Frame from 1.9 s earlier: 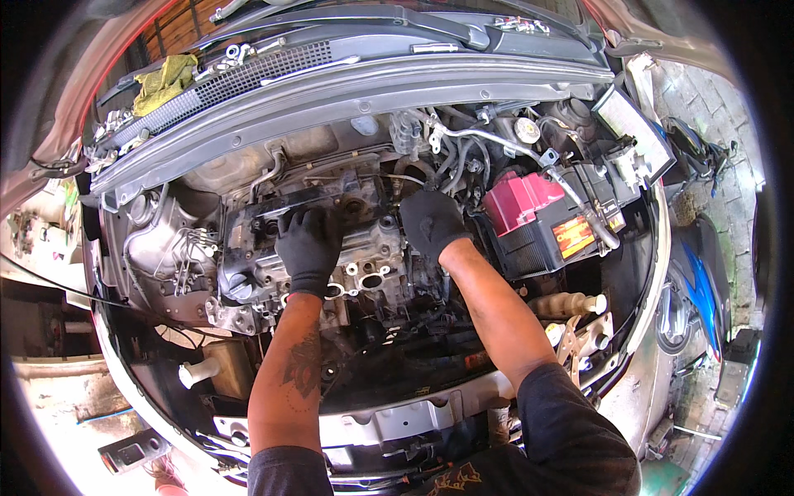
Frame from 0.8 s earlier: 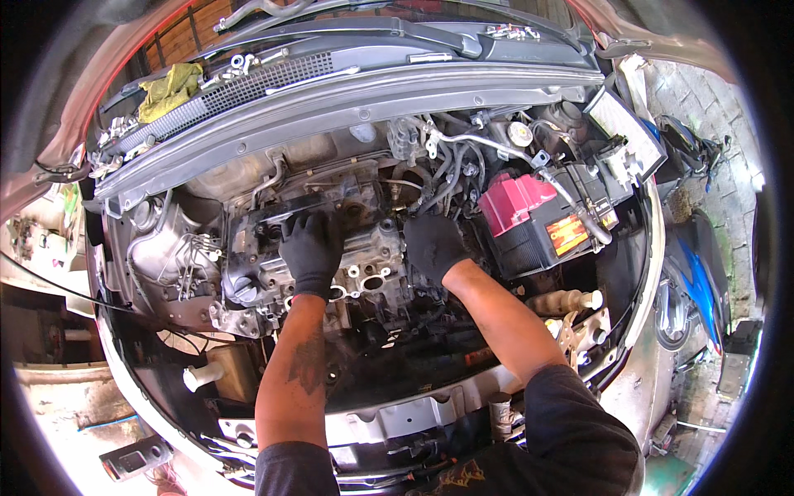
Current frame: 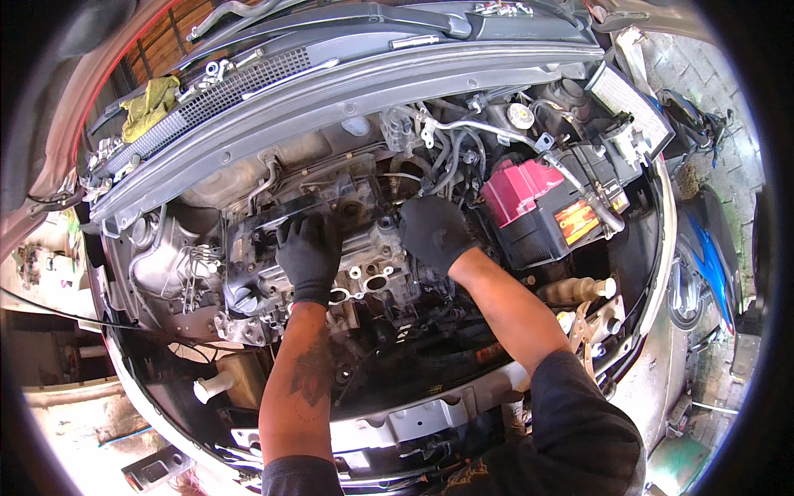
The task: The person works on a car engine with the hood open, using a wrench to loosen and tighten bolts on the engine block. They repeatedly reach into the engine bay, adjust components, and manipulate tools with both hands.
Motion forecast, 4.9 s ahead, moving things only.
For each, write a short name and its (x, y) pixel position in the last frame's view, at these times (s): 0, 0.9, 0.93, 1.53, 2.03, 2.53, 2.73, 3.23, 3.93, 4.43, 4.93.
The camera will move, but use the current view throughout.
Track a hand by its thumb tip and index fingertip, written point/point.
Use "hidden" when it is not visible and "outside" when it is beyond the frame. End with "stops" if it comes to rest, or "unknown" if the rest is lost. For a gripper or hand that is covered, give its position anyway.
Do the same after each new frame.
silver combination wrench: (398, 208) hidden hidden hidden hidden (388, 186) (399, 183) (413, 187) (403, 178) (400, 179) (399, 185)
right hand: (405, 217)/(411, 217) (397, 186)/(397, 183) (395, 184)/(395, 181) (395, 192)/(399, 183) (385, 183)/(377, 167) (392, 182)/(396, 177) (399, 164)/(406, 162) (426, 166)/(418, 165) (399, 144)/(395, 137) (388, 149)/(392, 142) (388, 161)/(391, 160)

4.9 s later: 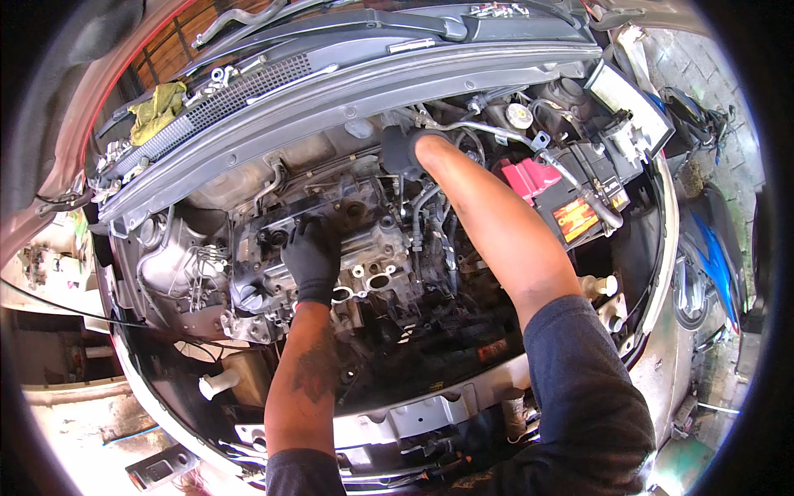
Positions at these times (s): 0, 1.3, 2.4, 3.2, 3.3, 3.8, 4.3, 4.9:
silver combination wrench: (401, 186) (413, 231) (407, 220) (424, 193) (418, 194) (407, 185) (398, 155) (394, 154)
left hand: (331, 223)/(324, 225) (331, 222)/(324, 226) (332, 222)/(324, 225) (332, 221)/(324, 225) (332, 222)/(325, 224) (330, 222)/(322, 227) (327, 226)/(319, 226) (339, 192)/(334, 184)
right hand: (390, 163)/(393, 162) (422, 259)/(426, 252) (414, 246)/(414, 228) (430, 173)/(434, 170) (422, 173)/(425, 170) (393, 157)/(397, 154) (384, 157)/(392, 157) (381, 163)/(389, 162)

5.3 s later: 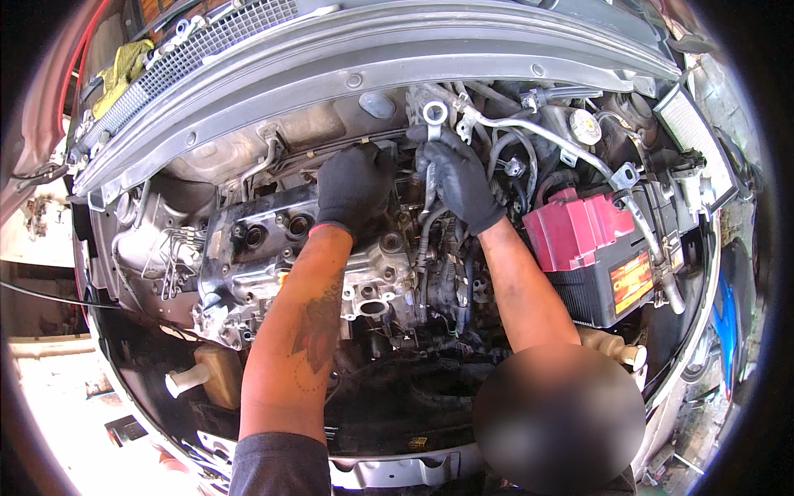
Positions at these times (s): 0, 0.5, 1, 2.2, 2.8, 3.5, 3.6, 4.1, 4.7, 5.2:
silver combination wrench: (432, 164) (421, 180) (413, 177) (416, 162) (428, 175) (439, 201) (434, 202) (470, 234) (501, 348) (500, 344)
left hand: (391, 158)/(375, 165) (394, 156)/(379, 165) (390, 157)/(376, 166) (389, 157)/(376, 163) (389, 155)/(375, 164) (390, 152)/(375, 163) (388, 152)/(373, 164) (385, 151)/(371, 163) (386, 149)/(366, 159) (379, 140)/(355, 147)
right hand: (425, 142)/(410, 134) (417, 134)/(421, 155) (400, 145)/(406, 155) (404, 171)/(416, 165) (418, 150)/(430, 152) (432, 204)/(436, 204) (429, 210)/(435, 212) (493, 249)/(484, 237) (539, 361)/(525, 337) (536, 364)/(524, 342)

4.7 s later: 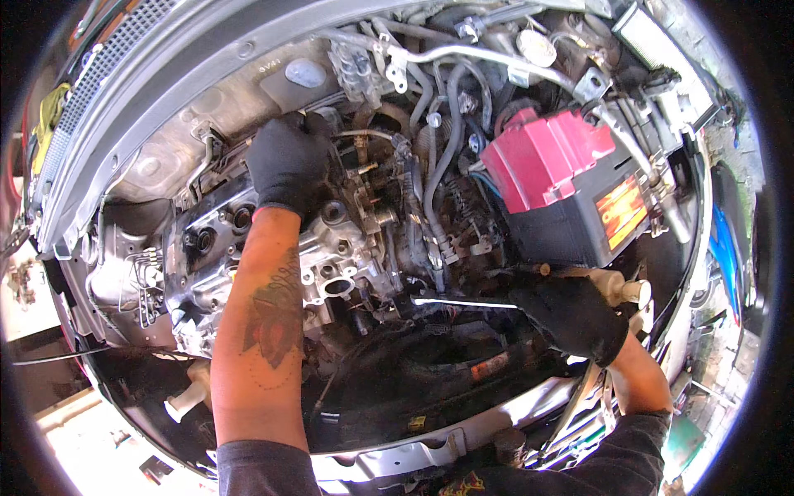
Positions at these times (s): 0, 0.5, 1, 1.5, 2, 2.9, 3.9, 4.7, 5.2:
left hand: (316, 119)/(301, 135) (308, 111)/(287, 125) (304, 96)/(280, 113) (305, 97)/(284, 114) (312, 106)/(296, 124) (315, 112)/(302, 134) (308, 108)/(294, 129) stops
right hand: (533, 312)/(511, 288) (530, 316)/(512, 294) (546, 296)/(529, 284) (530, 301)/(515, 292) (539, 306)/(522, 289) (529, 310)/(505, 286) (527, 320)/(512, 295) (530, 316)/(502, 287) (532, 315)/(507, 290)

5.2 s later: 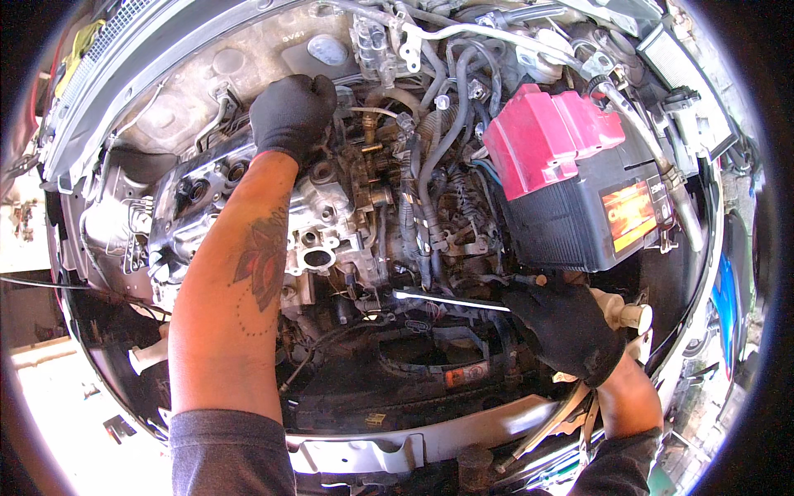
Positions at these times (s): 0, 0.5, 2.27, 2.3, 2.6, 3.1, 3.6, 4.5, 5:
silver combination wrench: (471, 304) (470, 303) (472, 305) (472, 306) (472, 303) (471, 302) (480, 308) (393, 161) (389, 146)
right hand: (522, 326)/(499, 294) (518, 332)/(494, 290) (526, 330)/(503, 297) (527, 330)/(504, 297) (524, 329)/(502, 293) (524, 326)/(503, 296) (519, 329)/(508, 289) (430, 171)/(420, 149) (418, 139)/(414, 127)

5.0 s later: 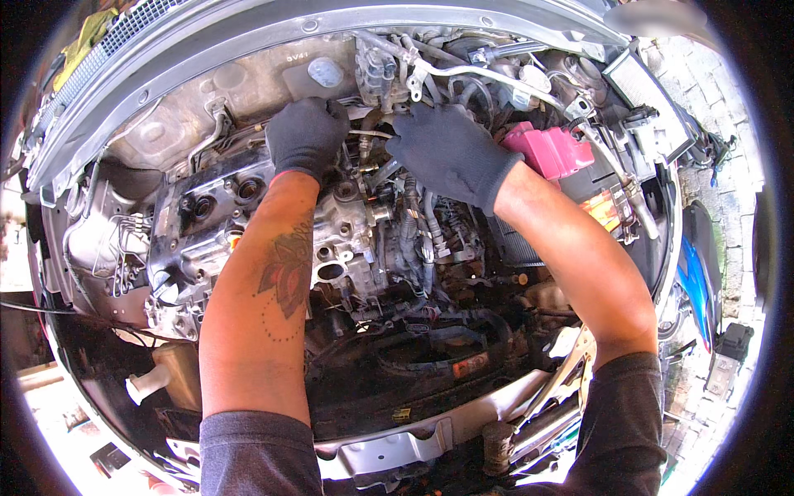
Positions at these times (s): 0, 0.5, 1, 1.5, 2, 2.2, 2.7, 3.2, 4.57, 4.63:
left hand: (334, 103)/(319, 119) (334, 104)/(318, 119) (335, 104)/(318, 120) (335, 105)/(318, 121) (329, 105)/(309, 123) (323, 105)/(300, 121) (316, 103)/(294, 122) (333, 98)/(311, 118) stops
right hand: (418, 161)/(413, 150) (426, 160)/(417, 150) (407, 173)/(406, 164) (374, 155)/(378, 153) (373, 155)/(374, 152) (395, 164)/(395, 160) (368, 144)/(365, 135) (384, 144)/(396, 134) stops

